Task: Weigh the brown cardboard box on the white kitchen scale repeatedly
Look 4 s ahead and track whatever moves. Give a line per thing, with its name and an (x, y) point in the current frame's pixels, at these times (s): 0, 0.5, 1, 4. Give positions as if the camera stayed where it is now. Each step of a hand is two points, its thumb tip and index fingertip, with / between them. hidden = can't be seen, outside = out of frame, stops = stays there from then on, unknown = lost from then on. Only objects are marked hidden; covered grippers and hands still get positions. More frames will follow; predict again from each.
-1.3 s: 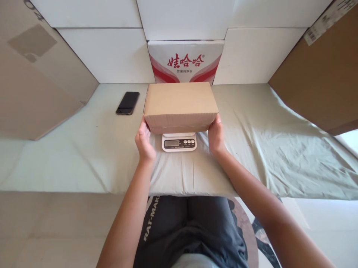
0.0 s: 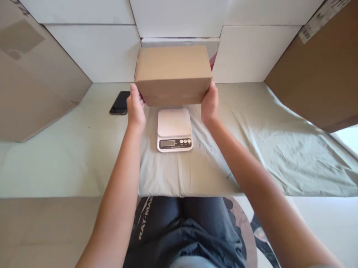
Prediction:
brown cardboard box: (173, 76) (173, 88) (173, 89) (171, 84)
left hand: (128, 81)/(146, 84) (138, 89)/(152, 92) (142, 90)/(155, 92) (138, 87)/(152, 92)
right hand: (212, 80)/(201, 67) (201, 87)/(192, 82) (195, 93)/(204, 90) (193, 90)/(191, 79)

